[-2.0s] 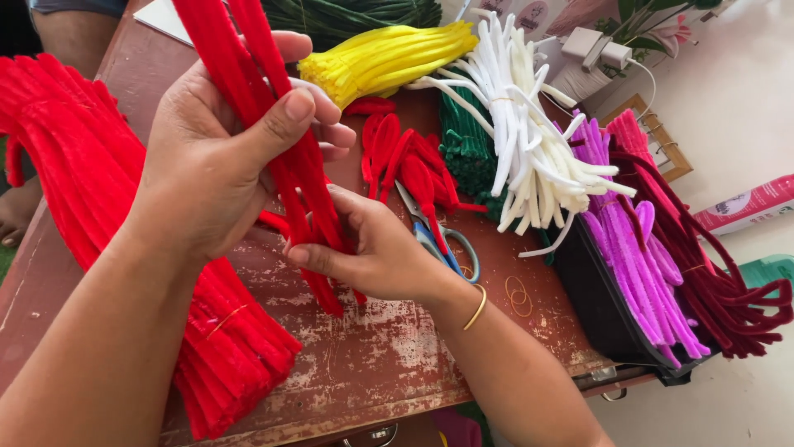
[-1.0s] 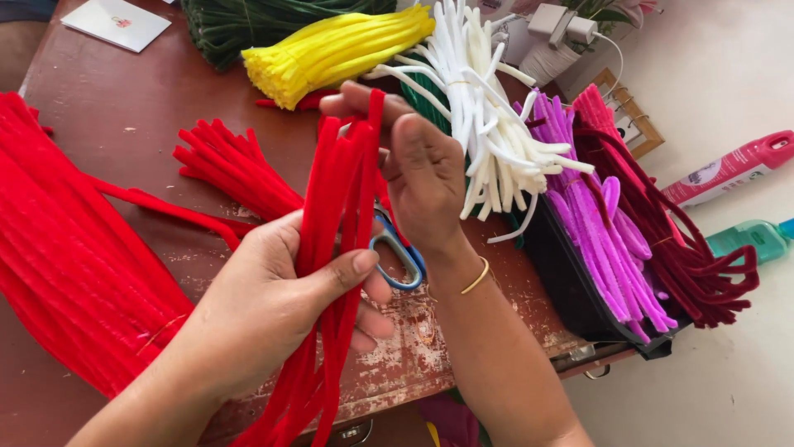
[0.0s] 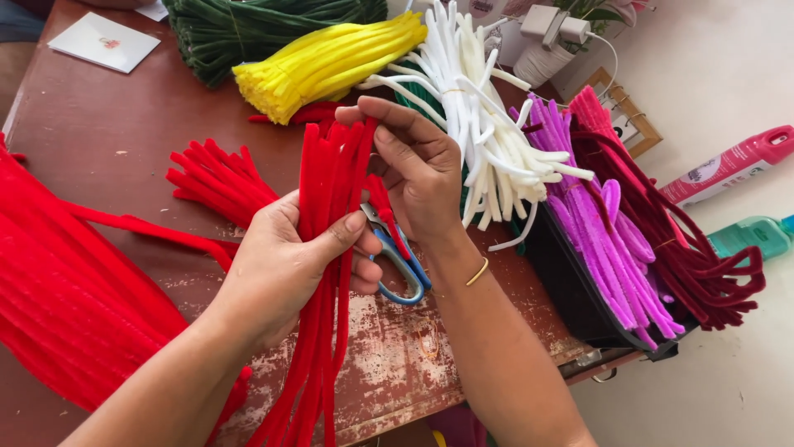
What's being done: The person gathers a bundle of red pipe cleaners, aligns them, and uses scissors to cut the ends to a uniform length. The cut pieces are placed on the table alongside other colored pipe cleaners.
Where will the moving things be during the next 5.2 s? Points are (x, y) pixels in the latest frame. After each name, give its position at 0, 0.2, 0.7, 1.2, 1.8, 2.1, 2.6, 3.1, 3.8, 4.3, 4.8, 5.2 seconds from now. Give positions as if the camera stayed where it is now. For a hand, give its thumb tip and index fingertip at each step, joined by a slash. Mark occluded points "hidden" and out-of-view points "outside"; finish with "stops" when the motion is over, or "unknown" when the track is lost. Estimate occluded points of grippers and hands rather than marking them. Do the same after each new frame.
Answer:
handful of long red pipe cleaners: (323, 279) (316, 277) (239, 224) (89, 192) (231, 254) (239, 256) (220, 235) (154, 205) (157, 207) (170, 192) (191, 206) (144, 181)
single red pipe cleaner: hidden hidden (295, 185) (187, 119) (294, 243) (295, 238) (285, 198) (209, 135) (205, 129) hidden hidden hidden
single red pipe cleaner: hidden hidden hidden hidden hidden hidden hidden hidden hidden hidden (267, 196) (194, 141)
left hand: (363, 215)/(362, 215) (345, 194)/(352, 197) (211, 104)/(214, 111) outside (269, 147)/(278, 132) (277, 148)/(285, 135) (240, 115)/(242, 116) (100, 72)/(79, 82) (91, 65)/(61, 86) (50, 62)/(103, 67) (150, 70)/(156, 85) (10, 21)/(28, 73)
right hand: (378, 133)/(363, 105) (364, 141)/(348, 116) (316, 207)/(297, 195) (380, 155)/(376, 146) (296, 190)/(296, 159) (291, 191)/(294, 160) (290, 192)/(285, 179) (292, 194)/(298, 179) (297, 187)/(299, 169) (276, 204)/(286, 198) (276, 215)/(280, 210) (310, 204)/(320, 222)

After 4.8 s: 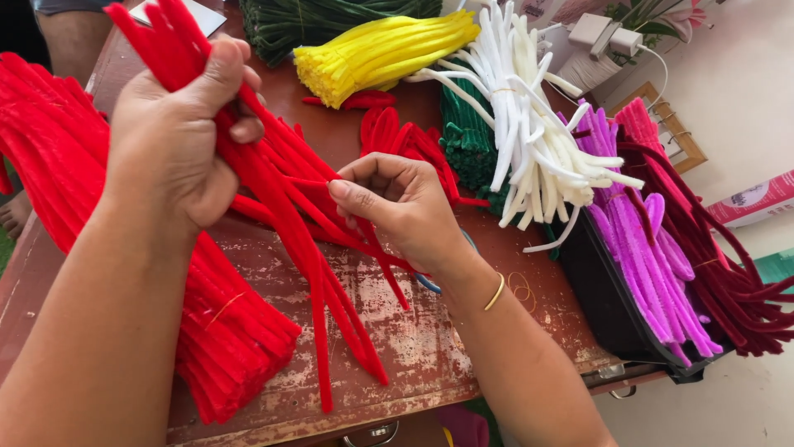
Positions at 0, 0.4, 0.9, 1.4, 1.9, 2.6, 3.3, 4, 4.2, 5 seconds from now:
handful of long red pipe cleaners: (254, 174) (216, 146) (256, 197) (295, 226) (299, 228) (227, 171) (216, 168) (229, 150) (220, 148) (277, 211)
single red pipe cleaner: (325, 171) (266, 112) (347, 203) (352, 202) (352, 202) (284, 101) (275, 129) hidden hidden hidden
single red pipe cleaner: hidden hidden hidden hidden hidden hidden hidden (285, 179) (249, 126) (352, 244)
left hand: (238, 41)/(238, 56) outside/(133, 33) (264, 54)/(292, 78) (348, 120)/(352, 116) (355, 120)/(352, 119) (191, 16)/(144, 35) (145, 19)/(152, 27) (129, 2)/(126, 19) outside/(113, 12) (314, 91)/(311, 76)
right hand: (332, 191)/(335, 187) (362, 185)/(368, 203) (445, 120)/(457, 91) (359, 158)/(358, 131) (357, 159)/(352, 135) (355, 165)/(364, 167) (349, 181)/(382, 191) (339, 244)/(319, 209) (357, 210)/(350, 199) (401, 131)/(420, 111)

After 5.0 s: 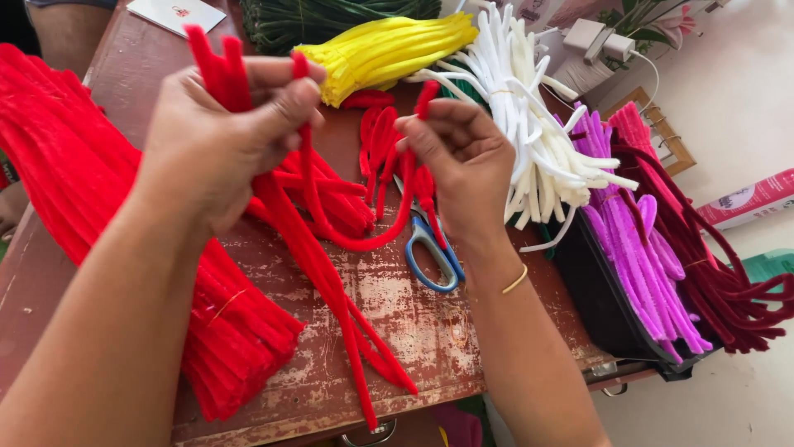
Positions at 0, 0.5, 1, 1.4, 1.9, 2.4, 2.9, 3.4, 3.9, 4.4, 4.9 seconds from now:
handful of long red pipe cleaners: (279, 209) (305, 245) (312, 246) (316, 246) (248, 180) (240, 172) (239, 184) (248, 163) (231, 187) (197, 144) (275, 210)
single red pipe cleaner: (354, 242) (354, 214) (357, 216) (362, 216) (296, 96) (285, 98) (279, 105) hidden hidden hidden hidden
single red pipe cleaner: hidden hidden hidden hidden hidden hidden hidden (284, 181) (274, 122) (258, 67) (340, 242)
left hand: (318, 89)/(315, 74) (365, 133)/(361, 118) (368, 136)/(367, 126) (367, 136)/(364, 134) (230, 28)/(212, 48) (196, 21)/(171, 44) (194, 28)/(185, 35) (161, 20)/(207, 20) outside/(230, 33) (84, 8)/(67, 20) (295, 69)/(303, 75)
right hand: (403, 130)/(422, 111) (361, 165)/(373, 132) (355, 165)/(360, 134) (356, 167)/(364, 147) (347, 180)/(356, 181) (351, 168)/(375, 167) (344, 172)/(369, 168) (308, 228)/(305, 201) (359, 187)/(346, 163) (402, 145)/(396, 123) (409, 138)/(421, 112)

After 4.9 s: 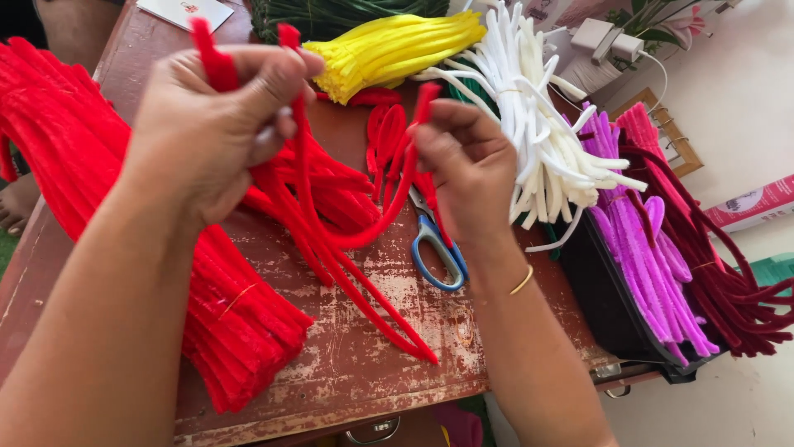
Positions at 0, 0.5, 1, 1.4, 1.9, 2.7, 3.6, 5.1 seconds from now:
handful of long red pipe cleaners: (283, 205) (309, 237) (260, 188) (235, 173) (235, 174) (300, 182) (212, 183) (311, 261)
single red pipe cleaner: (347, 238) (367, 208) (318, 91) (275, 94) (273, 99) hidden hidden hidden
single red pipe cleaner: hidden hidden hidden hidden hidden (312, 194) (234, 105) (357, 213)
left hand: (306, 63)/(313, 70) (376, 137)/(375, 126) (240, 27)/(243, 39) (171, 23)/(160, 32) (177, 25)/(166, 43) (233, 23)/(270, 22) outside/(87, 12) (369, 127)/(368, 125)
right hand: (417, 134)/(430, 109) (370, 154)/(371, 136) (364, 167)/(364, 149) (349, 179)/(360, 166) (356, 176)/(392, 175) (322, 207)/(320, 202) (364, 204)/(346, 180) (357, 161)/(363, 139)

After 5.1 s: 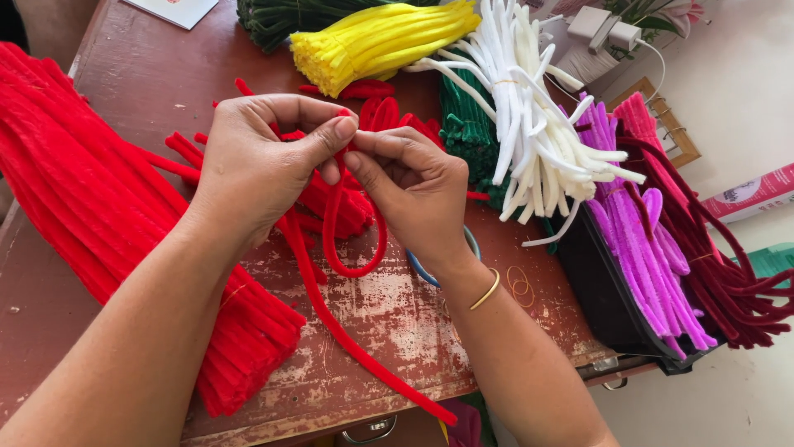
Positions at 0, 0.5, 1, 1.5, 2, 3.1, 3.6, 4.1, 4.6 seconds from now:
handful of long red pipe cleaners: (301, 261) (227, 199) (231, 198) (226, 198) (220, 186) (332, 139) (218, 105) (371, 151) (366, 176)
single red pipe cleaner: (347, 211) (259, 88) (260, 90) (259, 98) hidden hidden hidden hidden hidden
left hand: (357, 122)/(357, 120) (147, 13)/(132, 14) (159, 7)/(143, 24) (149, 9)/(140, 24) (115, 21)/(96, 27) (299, 58)/(285, 50) outside (368, 122)/(372, 101) (371, 118)/(382, 92)
right hand: (346, 157)/(352, 134) (330, 183)/(331, 155) (330, 174)/(334, 166) (340, 166)/(354, 167) (337, 190)/(346, 165) (341, 173)/(319, 155) (432, 109)/(434, 93) (391, 139)/(400, 127) (381, 154)/(395, 124)

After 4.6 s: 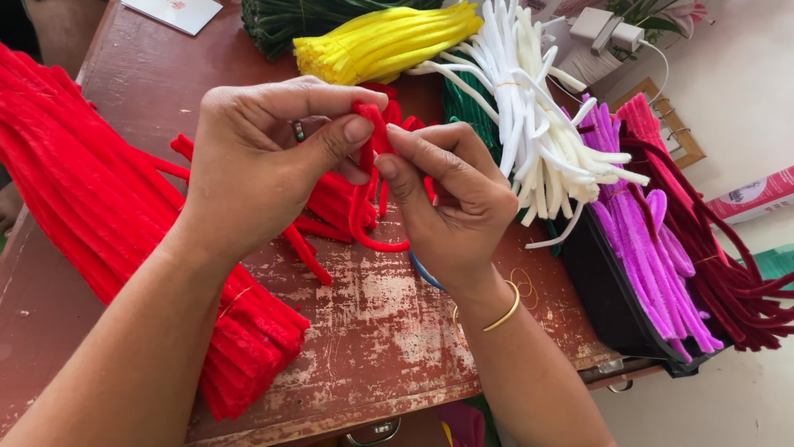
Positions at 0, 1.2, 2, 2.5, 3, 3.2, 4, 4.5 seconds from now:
handful of long red pipe cleaners: (368, 180) (274, 89) (271, 82) hidden hidden hidden hidden hidden
large banded bundle of red pipe cleaners: (118, 214) (118, 214) (118, 214) (134, 234) (133, 214) (133, 208) (143, 227) (166, 239)
left hand: (373, 123)/(384, 98) (171, 10)/(150, 27) outside/(156, 10) (121, 124)/outside (76, 68)/(57, 65) (67, 59)/(25, 36) (139, 61)/(86, 9) (186, 111)/(99, 43)
right hand: (383, 158)/(398, 129) (347, 182)/(361, 167) (358, 166)/(382, 161) (279, 242)/(266, 206) (287, 227)/(272, 190) (287, 245)/(266, 230) (270, 253)/(260, 242) (326, 175)/(327, 151)

